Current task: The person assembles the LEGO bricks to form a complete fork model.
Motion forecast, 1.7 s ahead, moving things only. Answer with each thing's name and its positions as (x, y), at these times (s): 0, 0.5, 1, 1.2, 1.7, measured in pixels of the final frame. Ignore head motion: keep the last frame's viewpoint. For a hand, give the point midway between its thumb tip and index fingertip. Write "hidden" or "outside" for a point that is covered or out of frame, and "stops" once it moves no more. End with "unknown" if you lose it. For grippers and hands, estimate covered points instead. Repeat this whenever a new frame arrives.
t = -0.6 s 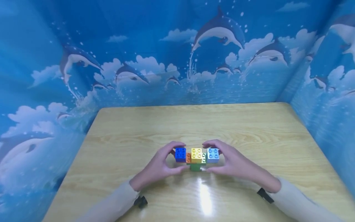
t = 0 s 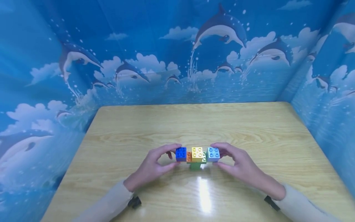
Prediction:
left hand: (179, 155) (180, 149) (181, 145) stops
right hand: (213, 155) (213, 148) (211, 145) stops

